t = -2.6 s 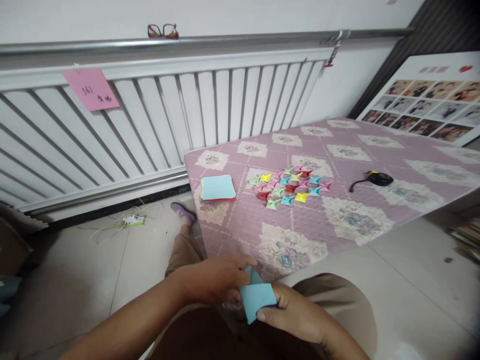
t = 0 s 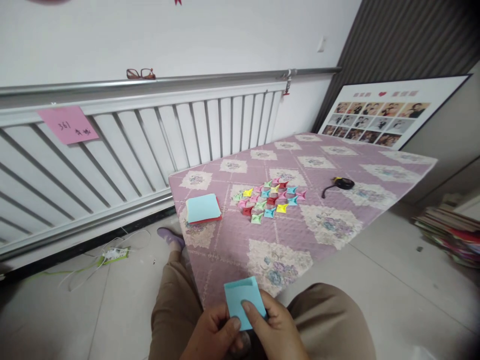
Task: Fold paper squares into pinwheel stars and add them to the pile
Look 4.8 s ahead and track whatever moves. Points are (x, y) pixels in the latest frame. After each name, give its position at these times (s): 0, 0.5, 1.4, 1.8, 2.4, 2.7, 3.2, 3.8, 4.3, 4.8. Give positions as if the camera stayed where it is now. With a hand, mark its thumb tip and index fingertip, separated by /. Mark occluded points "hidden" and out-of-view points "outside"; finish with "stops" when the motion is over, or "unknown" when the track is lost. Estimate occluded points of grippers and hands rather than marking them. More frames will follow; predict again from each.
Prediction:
light blue folded paper square: (245, 303) (245, 306) (244, 305) (253, 282) (254, 258) stops
left hand: (241, 316)/(240, 333) (242, 322)/(239, 347) (238, 313)/(233, 331) (243, 280)/(242, 288) (243, 256)/(243, 261) (243, 256)/(240, 259) (249, 272)/(257, 267) (252, 285)/(259, 269) (250, 286)/(259, 271) (244, 290)/(259, 272)
right hand: (244, 299)/(241, 306) (247, 297)/(252, 311) (245, 291)/(243, 290) (251, 270)/(253, 279) (257, 250)/(253, 240) (258, 249)/(253, 240) (257, 249)/(254, 242) (274, 262)/(267, 255) (265, 282)/(257, 268) (264, 263)/(261, 263)

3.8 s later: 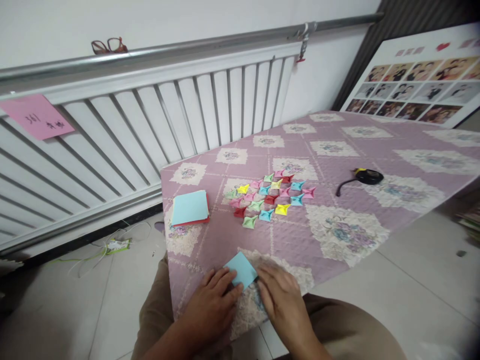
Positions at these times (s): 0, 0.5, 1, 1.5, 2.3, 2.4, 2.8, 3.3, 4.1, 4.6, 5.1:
left hand: (233, 305)/(243, 286) (230, 306)/(242, 288) (225, 308)/(242, 289) (225, 307)/(243, 289) (231, 310)/(241, 288) (230, 311)/(240, 287) (228, 309)/(234, 278) (221, 291)/(216, 258) (223, 312)/(241, 293) (222, 312)/(241, 291) (226, 280)/(228, 259)
right hand: (261, 282)/(254, 270) (250, 302)/(241, 284) (248, 280)/(245, 280) (241, 272)/(245, 274) (242, 274)/(240, 279) (244, 279)/(240, 282) (241, 285)/(239, 280) (242, 286)/(239, 280) (253, 298)/(245, 281) (251, 275)/(253, 258) (245, 269)/(244, 251)

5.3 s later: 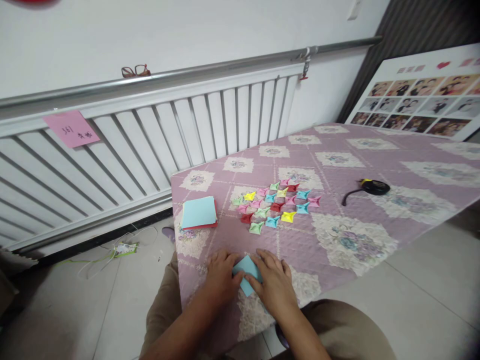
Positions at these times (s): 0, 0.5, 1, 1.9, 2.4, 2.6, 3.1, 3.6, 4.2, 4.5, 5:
left hand: (239, 272)/(240, 258) (239, 274)/(242, 261) (237, 273)/(239, 265) (234, 270)/(237, 275) (233, 273)/(237, 278) (232, 273)/(238, 278) (232, 274)/(239, 278) (232, 274)/(238, 277) (235, 278)/(235, 281) (236, 282)/(245, 274) (239, 286)/(249, 275)
right hand: (251, 274)/(250, 257) (254, 273)/(251, 260) (255, 274)/(255, 272) (257, 276)/(252, 278) (259, 278)/(252, 280) stops

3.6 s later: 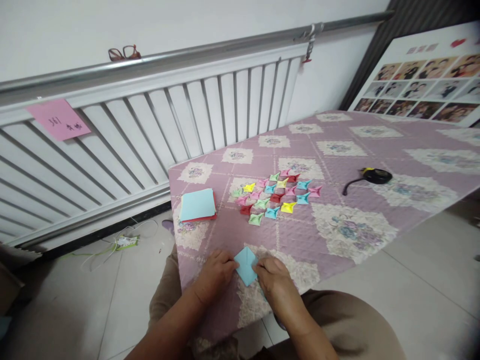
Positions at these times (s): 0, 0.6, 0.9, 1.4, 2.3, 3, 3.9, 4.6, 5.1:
left hand: (232, 264)/(238, 267) (235, 269)/(235, 271) (236, 272)/(245, 264) (239, 275)/(249, 265) (239, 274)/(247, 266) (227, 273)/(241, 266) (218, 266)/(229, 259) (235, 304)/(250, 279) (234, 307)/(250, 282)
right hand: (256, 269)/(252, 273) (258, 270)/(254, 274) (258, 269)/(253, 274) (260, 269)/(254, 272) (260, 281)/(245, 269) (259, 281)/(246, 270) (258, 281)/(246, 272) (249, 287)/(241, 271) (260, 294)/(256, 272)

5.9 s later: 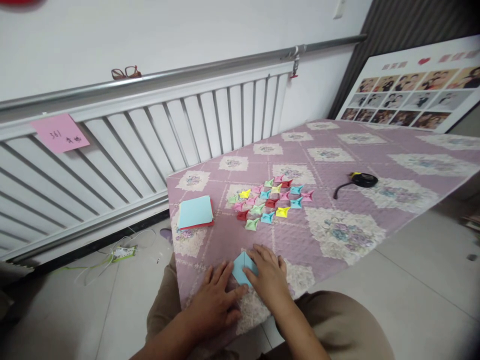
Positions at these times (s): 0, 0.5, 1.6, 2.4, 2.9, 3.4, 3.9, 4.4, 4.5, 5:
right hand: (250, 267)/(246, 253) (252, 260)/(250, 262) (252, 270)/(249, 273) (252, 276)/(248, 276) (253, 279)/(248, 275) (253, 278)/(248, 276) (262, 279)/(252, 276) (250, 281)/(242, 274) stops

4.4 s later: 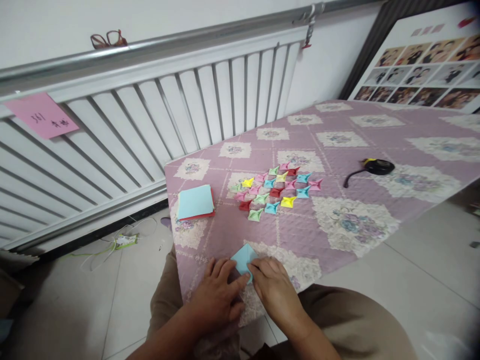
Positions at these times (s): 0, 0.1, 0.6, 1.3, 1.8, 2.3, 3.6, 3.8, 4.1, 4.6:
left hand: (242, 306)/(250, 275) (242, 306)/(249, 274) (237, 306)/(250, 277) (233, 305)/(250, 278) (232, 305)/(250, 279) (236, 302)/(250, 277) (236, 262)/(236, 255) (237, 263)/(236, 254) (236, 264)/(237, 255) (237, 266)/(239, 259)
right hand: (254, 273)/(245, 267) (255, 273)/(245, 266) (254, 274)/(245, 263) (264, 279)/(258, 267) (271, 279)/(264, 268) (248, 291)/(243, 270) (253, 274)/(247, 277) (258, 270)/(252, 257) (258, 267)/(255, 254) (258, 268)/(257, 257)

